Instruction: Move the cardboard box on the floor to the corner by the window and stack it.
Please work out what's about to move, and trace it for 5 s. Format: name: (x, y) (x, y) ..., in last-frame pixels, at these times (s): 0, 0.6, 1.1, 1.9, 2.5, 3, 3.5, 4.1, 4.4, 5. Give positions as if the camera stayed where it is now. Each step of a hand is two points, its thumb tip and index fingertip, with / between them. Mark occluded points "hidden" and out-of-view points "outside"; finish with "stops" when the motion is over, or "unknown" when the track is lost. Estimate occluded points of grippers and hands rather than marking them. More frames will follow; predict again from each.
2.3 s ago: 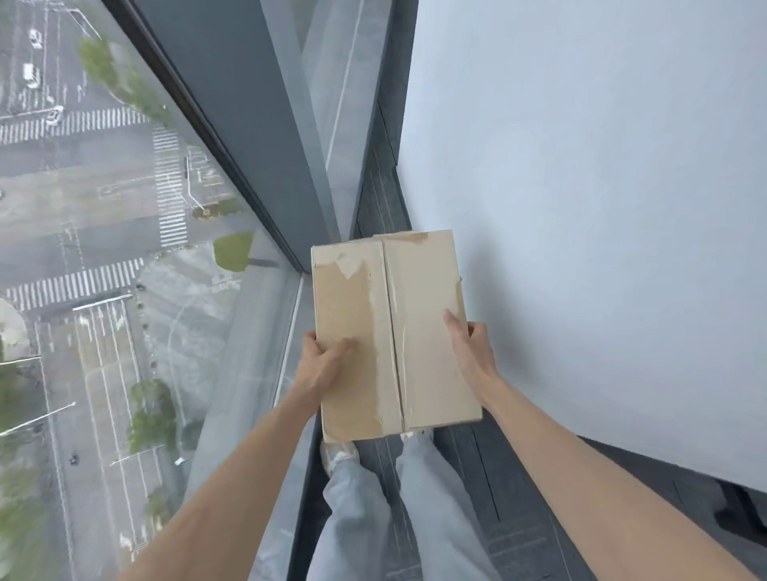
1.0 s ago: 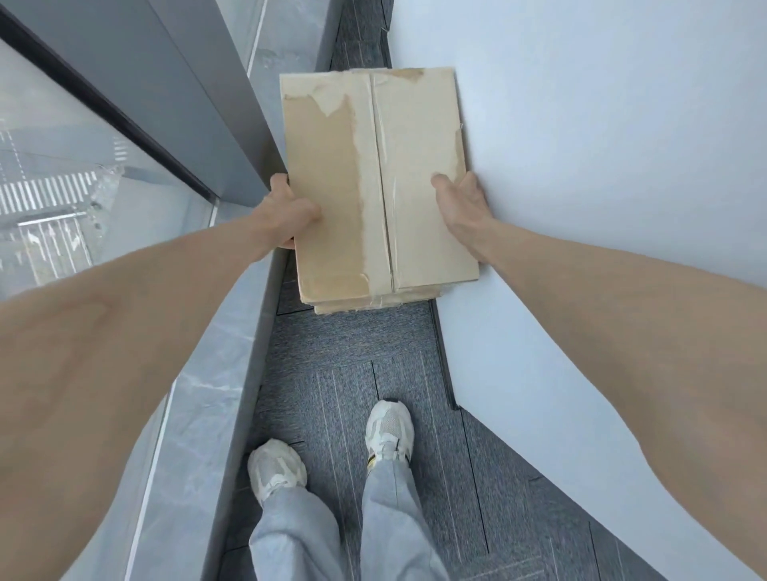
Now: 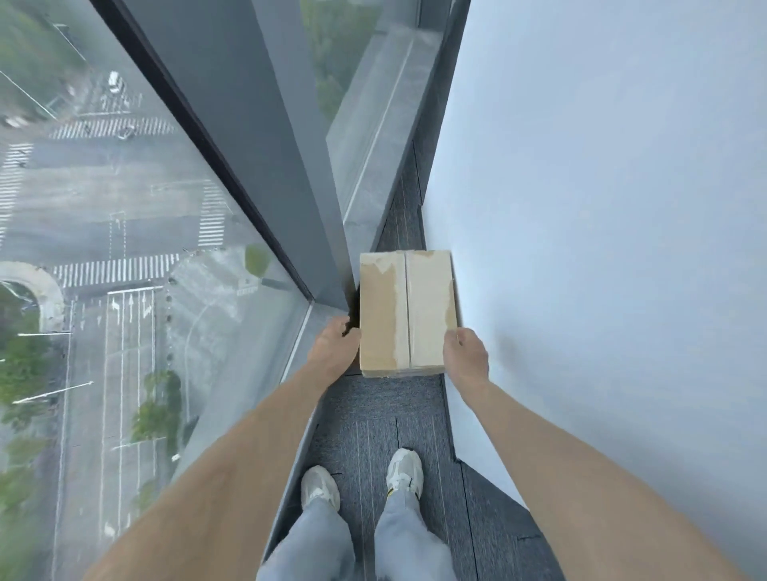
left hand: (356, 328)/(350, 317) (349, 500)/(377, 453) unknown
right hand: (451, 333)/(450, 332) outside unknown

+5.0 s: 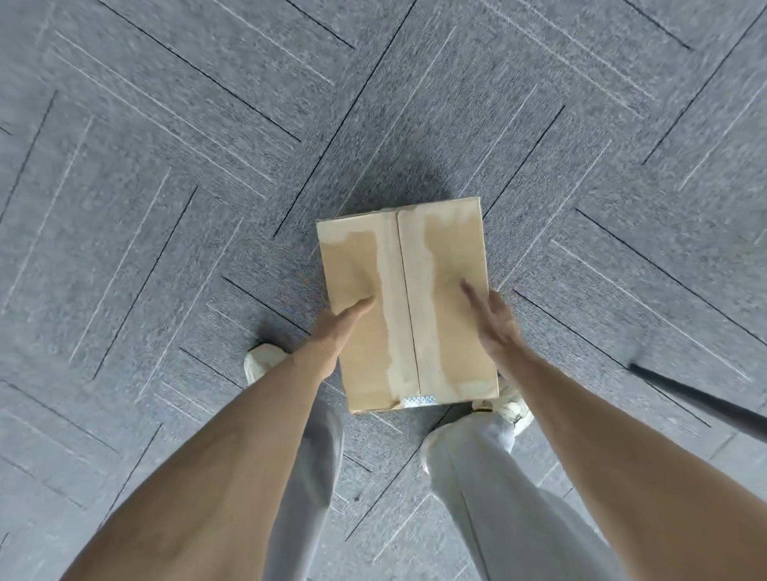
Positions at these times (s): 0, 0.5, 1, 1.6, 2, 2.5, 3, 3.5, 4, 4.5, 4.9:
cardboard box with blue checkered sticker: (409, 305) (406, 272) hidden hidden hidden hidden hidden hidden hidden hidden outside
left hand: (372, 287)/(333, 313) (334, 234)/(285, 241) unknown
right hand: (466, 273)/(486, 280) (518, 272)/(509, 278) unknown

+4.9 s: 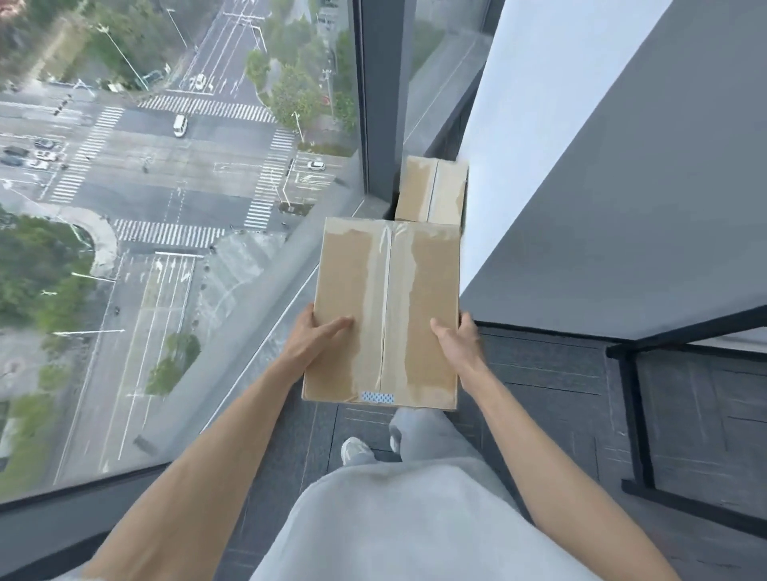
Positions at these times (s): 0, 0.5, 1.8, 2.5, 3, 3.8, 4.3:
cardboard box with blue checkered sticker: (385, 311) (410, 195) (440, 144) (439, 156) (439, 157) (440, 157) (436, 113)
left hand: (353, 318)/(332, 307) (388, 197)/(373, 194) (414, 146)/(408, 144) (412, 163)/(406, 159) (411, 165)/(406, 161) (410, 164)/(405, 155) (400, 110)/(404, 109)
right hand: (433, 320)/(444, 315) (440, 201)/(454, 208) (456, 145)/(471, 144) (456, 153)/(472, 155) (458, 154)/(473, 157) (455, 158)/(471, 162) (436, 107)/(441, 111)

